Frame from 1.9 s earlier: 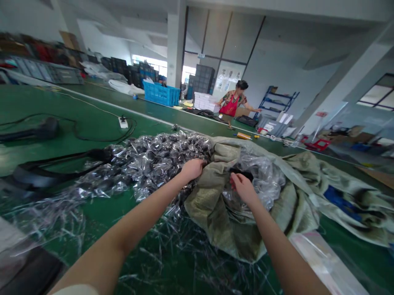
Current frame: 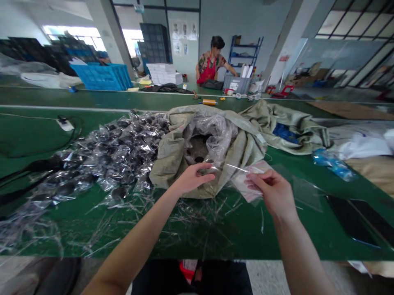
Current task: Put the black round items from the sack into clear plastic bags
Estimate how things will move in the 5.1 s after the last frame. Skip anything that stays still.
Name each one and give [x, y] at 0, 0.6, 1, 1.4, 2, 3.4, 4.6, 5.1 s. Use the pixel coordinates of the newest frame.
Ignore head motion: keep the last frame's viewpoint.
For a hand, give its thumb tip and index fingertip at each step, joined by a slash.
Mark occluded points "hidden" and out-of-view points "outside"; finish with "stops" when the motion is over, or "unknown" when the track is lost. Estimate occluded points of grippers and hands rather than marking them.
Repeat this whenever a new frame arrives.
clear plastic bag: [237, 176] [205, 176] [195, 179] [195, 183] [192, 184] [191, 163] [205, 166] [202, 162]
black round item: [199, 160] [199, 160] [199, 160] [199, 160] [199, 160] [204, 144] [209, 159] [203, 155]
left hand: [214, 176]/[214, 170] [197, 176]/[196, 185] [206, 195]/[200, 187] [188, 188]/[190, 189] [195, 193]/[192, 189] [183, 164]/[180, 164] [203, 158]/[201, 162] [197, 157]/[198, 163]
right hand: [250, 176]/[257, 180] [225, 190]/[215, 179] [208, 192]/[205, 193] [199, 189]/[199, 196] [197, 187]/[194, 191] [203, 150]/[207, 145] [208, 165]/[209, 156] [207, 160]/[207, 148]

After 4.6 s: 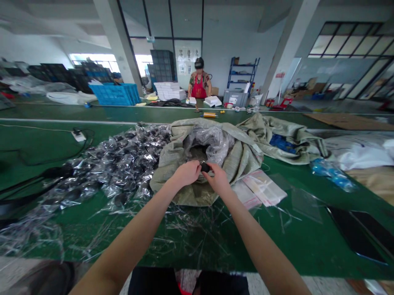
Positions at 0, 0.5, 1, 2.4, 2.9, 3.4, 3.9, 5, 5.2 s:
clear plastic bag: [201, 174] [198, 170] [201, 170] [202, 171] [200, 179] [200, 181] [201, 184] [201, 187] [205, 187]
black round item: [206, 167] [201, 163] [202, 164] [203, 169] [202, 184] [202, 187] [205, 188] [200, 191] [203, 191]
left hand: [199, 166]/[198, 170] [194, 165]/[195, 171] [193, 166]/[194, 171] [194, 164]/[195, 169] [195, 172]/[193, 179] [195, 170]/[196, 172] [196, 169]/[196, 172] [190, 170]/[189, 173] [202, 175]/[201, 174]
right hand: [204, 173]/[205, 164] [204, 167]/[204, 157] [204, 159]/[203, 160] [205, 161]/[205, 156] [201, 165]/[201, 167] [203, 168]/[204, 171] [201, 185]/[204, 183] [209, 176]/[208, 175] [210, 176]/[207, 176]

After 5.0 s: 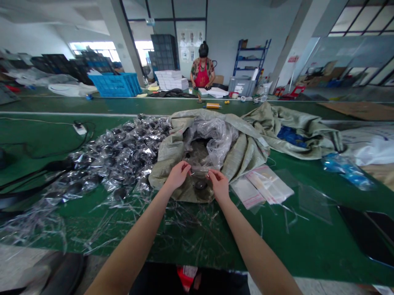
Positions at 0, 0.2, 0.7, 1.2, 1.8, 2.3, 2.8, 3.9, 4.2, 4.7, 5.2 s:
clear plastic bag: [201, 184] [205, 184] [207, 185] [206, 184] [202, 180] [202, 177] [204, 160] [202, 166] [203, 164] stops
black round item: [201, 187] [203, 188] [206, 187] [205, 185] [202, 183] [202, 179] [203, 163] [203, 166] [205, 164] stops
left hand: [189, 166]/[189, 168] [201, 171]/[201, 170] [207, 175]/[207, 175] [205, 172]/[205, 173] [161, 161]/[162, 164] [197, 173]/[198, 176] [197, 151]/[195, 156] [191, 156]/[188, 161] [190, 159]/[190, 171] [197, 167]/[194, 175] [198, 166]/[198, 169]
right hand: [210, 173]/[209, 171] [210, 173]/[208, 173] [211, 175]/[207, 174] [210, 176]/[207, 176] [214, 174]/[212, 174] [215, 172]/[216, 171] [215, 157]/[215, 159] stops

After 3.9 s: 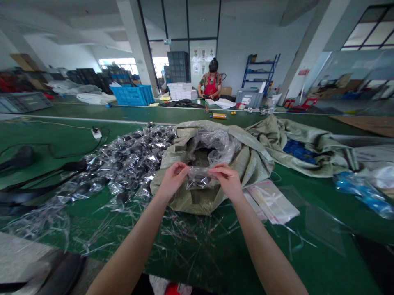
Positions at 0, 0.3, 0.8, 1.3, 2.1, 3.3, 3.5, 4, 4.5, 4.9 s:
clear plastic bag: [199, 177] [200, 175] [203, 175] [202, 175] [198, 172] [162, 142] [171, 136] hidden hidden hidden
black round item: [201, 177] [203, 176] [204, 177] [204, 177] [199, 173] [162, 142] [171, 137] hidden hidden hidden
left hand: [189, 167]/[187, 171] [187, 170]/[187, 181] [194, 178]/[192, 185] [196, 177]/[196, 180] [192, 175]/[194, 183] [165, 140]/[159, 144] [176, 138]/[173, 138] unknown
right hand: [213, 172]/[210, 173] [215, 171]/[211, 172] [216, 170]/[212, 171] [215, 170]/[212, 171] [208, 173]/[210, 176] [231, 194]/[234, 194] [235, 208]/[239, 205] [245, 208]/[245, 212] [249, 202]/[245, 202] [253, 208]/[249, 208]

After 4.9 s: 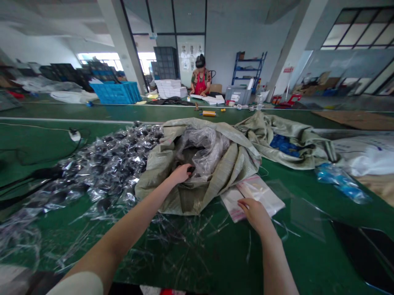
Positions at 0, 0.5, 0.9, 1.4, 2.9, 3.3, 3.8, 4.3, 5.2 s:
clear plastic bag: [235, 202] [200, 190] [167, 180] [175, 178] [126, 175] [163, 179] [178, 176] [188, 176] [189, 176]
black round item: [191, 170] [165, 172] [165, 172] [165, 172] [165, 172] [186, 172] [185, 158] [192, 167] [189, 165]
left hand: [189, 174]/[192, 168] [193, 184]/[198, 183] [167, 174]/[167, 185] [172, 176]/[172, 182] [156, 192]/[149, 209] [162, 173]/[162, 179] [177, 169]/[172, 173] [184, 167]/[182, 171] [181, 166]/[179, 168]
right hand: [241, 204]/[237, 205] [211, 177]/[210, 178] [196, 181]/[186, 163] [194, 172]/[194, 174] [177, 194]/[181, 203] [189, 171]/[187, 171] [187, 157]/[186, 158] [191, 172]/[193, 165] [190, 170]/[189, 163]

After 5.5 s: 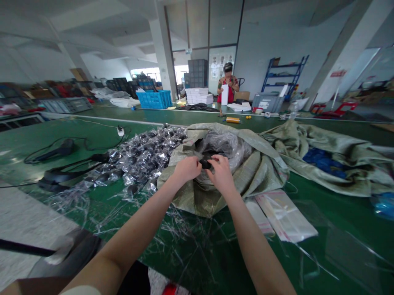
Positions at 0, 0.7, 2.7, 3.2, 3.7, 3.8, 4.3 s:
clear plastic bag: [204, 174] [199, 153] [207, 157] [201, 162] [205, 160] stops
left hand: [198, 163]/[197, 166] [202, 163]/[200, 164] [210, 172]/[213, 175] [209, 171]/[211, 176] [203, 163]/[201, 167] [205, 164]/[203, 167] [209, 173]/[207, 179]
right hand: [208, 170]/[206, 162] [207, 166]/[207, 159] [214, 159]/[216, 154] [207, 162]/[209, 158] [205, 166]/[207, 159] [207, 166]/[208, 158] [209, 164]/[213, 157]

